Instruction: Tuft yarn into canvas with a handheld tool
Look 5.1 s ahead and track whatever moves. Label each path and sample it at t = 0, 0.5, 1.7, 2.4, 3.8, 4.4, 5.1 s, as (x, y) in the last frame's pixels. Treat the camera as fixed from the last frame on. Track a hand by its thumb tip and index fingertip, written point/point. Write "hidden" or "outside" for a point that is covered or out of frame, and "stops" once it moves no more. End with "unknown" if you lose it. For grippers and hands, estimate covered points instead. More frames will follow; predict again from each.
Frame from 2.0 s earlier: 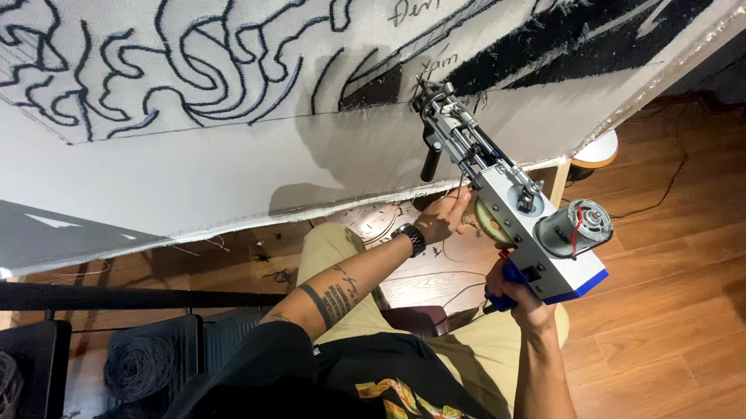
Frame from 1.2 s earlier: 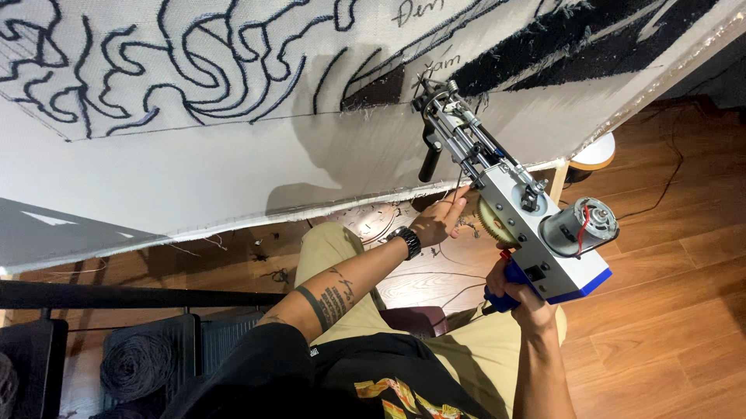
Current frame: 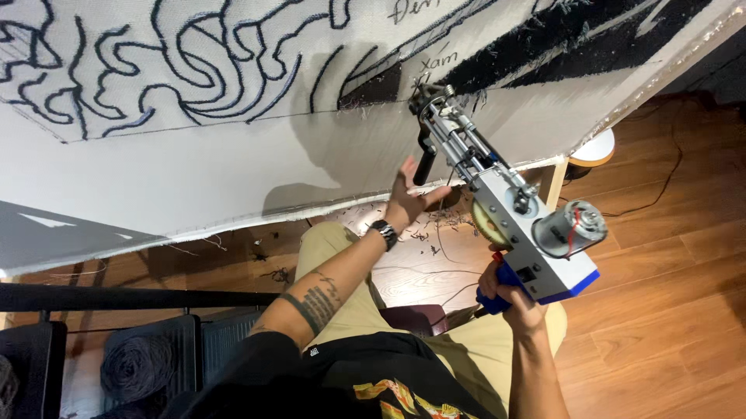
silver and blue tufting gun: (511, 209) (444, 211) (441, 209) (435, 191) (427, 164) (430, 157) (436, 147)
left hand: (448, 191)/(407, 160) (396, 169)/(380, 189) (394, 164)/(371, 187) (389, 148)/(365, 171) (377, 115)/(351, 134) (379, 102)/(353, 124) (379, 89)/(353, 114)
right hand: (495, 290)/(489, 254) (434, 273)/(441, 261) (432, 276)/(435, 272) (429, 259)/(430, 254) (414, 232)/(418, 231) (415, 227)/(418, 227) (424, 220)/(429, 220)

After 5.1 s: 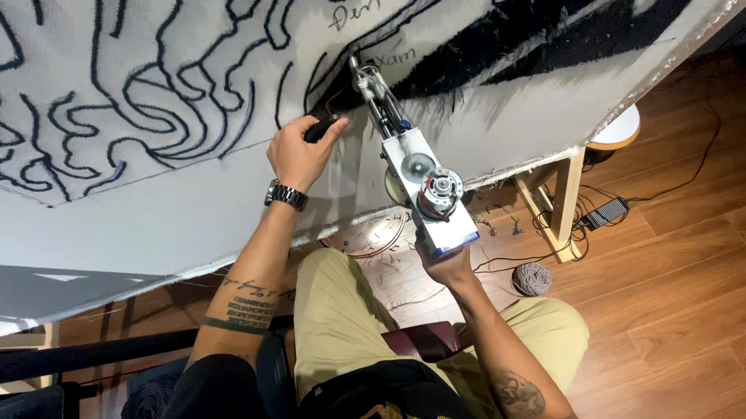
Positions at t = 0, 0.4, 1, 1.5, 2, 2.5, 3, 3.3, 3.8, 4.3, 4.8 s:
silver and blue tufting gun: (414, 166) (452, 185) (480, 216) (479, 235) (491, 232) (501, 236) stops
left hand: (342, 117)/(320, 145) (372, 154)/(353, 174) (396, 188)/(385, 198) (402, 208)/(394, 220) (382, 99)/(382, 95) (375, 100)/(364, 101) (350, 94)/(346, 102) (361, 95)/(354, 98) (461, 249)/(448, 214) (466, 227)/(469, 237) (465, 228)/(463, 249)
right hand: (414, 240)/(419, 240) (438, 257)/(442, 260) (466, 298)/(471, 306) (475, 316)/(484, 323) (480, 316)/(486, 322) (488, 320)/(493, 327) (497, 316)/(494, 285) (500, 319)/(495, 292) (490, 316)/(493, 318) (491, 321)/(495, 324) (491, 323)/(497, 326)

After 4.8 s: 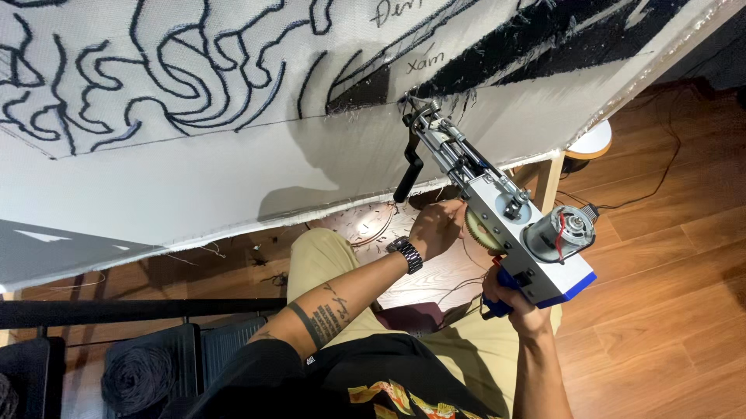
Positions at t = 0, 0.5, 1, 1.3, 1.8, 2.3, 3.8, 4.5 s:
silver and blue tufting gun: (504, 208) (502, 207) (501, 206) (499, 210) (483, 207) (440, 213) (430, 209) (426, 193)
left hand: (468, 208)/(463, 228) (468, 209)/(466, 222) (473, 215)/(465, 208) (417, 215)/(403, 215) (388, 184)/(389, 167) (360, 175)/(351, 175) (352, 163)/(341, 168) (350, 149)/(339, 154)
right hand: (493, 291)/(497, 294) (493, 292)/(493, 291) (493, 292)/(494, 283) (490, 290)/(483, 280) (469, 284)/(468, 252) (426, 270)/(432, 268) (423, 273)/(426, 266) (417, 259)/(426, 253)

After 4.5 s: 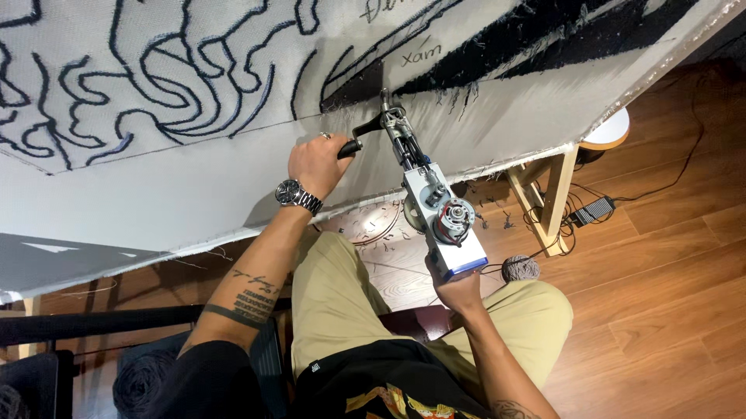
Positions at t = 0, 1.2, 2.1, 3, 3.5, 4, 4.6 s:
silver and blue tufting gun: (431, 193) (418, 167) (420, 153) (429, 140) (459, 191) (479, 204) (491, 213)
left hand: (351, 150)/(341, 155) (344, 117)/(334, 125) (340, 97)/(330, 106) (339, 79)/(326, 91) (381, 158)/(376, 160) (400, 74)/(396, 75) (403, 71)/(399, 64)
right hand: (423, 261)/(433, 255) (415, 233)/(419, 227) (415, 223)/(423, 215) (419, 216)/(427, 209) (453, 261)/(458, 272) (467, 274)/(469, 286) (479, 284)/(481, 281)

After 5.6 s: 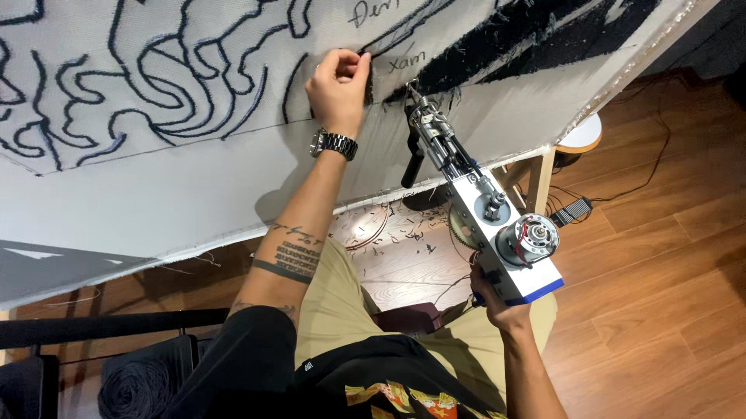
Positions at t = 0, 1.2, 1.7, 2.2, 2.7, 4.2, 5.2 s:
silver and blue tufting gun: (484, 204) (487, 201) (483, 197) (460, 204) (428, 209) (416, 193) (402, 166)
left hand: (366, 55)/(361, 65) (455, 195)/(453, 209) (453, 200)/(453, 212) (392, 178)/(392, 181) (380, 174)/(378, 188) (364, 161)/(358, 172) (342, 126)/(326, 131)
right hand: (476, 277)/(476, 272) (470, 277)/(474, 286) (468, 278)/(475, 286) (445, 280)/(450, 283) (429, 274)/(433, 268) (417, 266)/(421, 258) (400, 234)/(405, 223)

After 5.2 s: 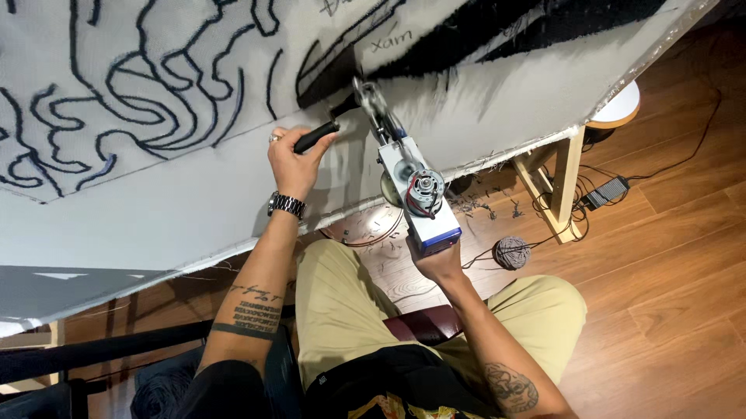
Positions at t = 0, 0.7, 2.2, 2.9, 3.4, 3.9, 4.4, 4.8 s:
silver and blue tufting gun: (404, 169) (406, 155) (477, 202) (489, 212) (502, 213) (506, 217) (509, 214) (514, 218)
left hand: (335, 132)/(319, 138) (330, 121)/(313, 126) (351, 102)/(363, 114) (389, 119)/(388, 110) (389, 83)/(386, 72) (368, 102)/(369, 95) (474, 226)/(446, 197) (474, 205)/(477, 205)
right hand: (407, 240)/(413, 228) (410, 233)/(416, 220) (471, 273)/(477, 282) (484, 289)/(487, 290) (494, 296)/(492, 297) (491, 298)/(493, 309) (489, 298)/(495, 309) (493, 303)/(496, 312)

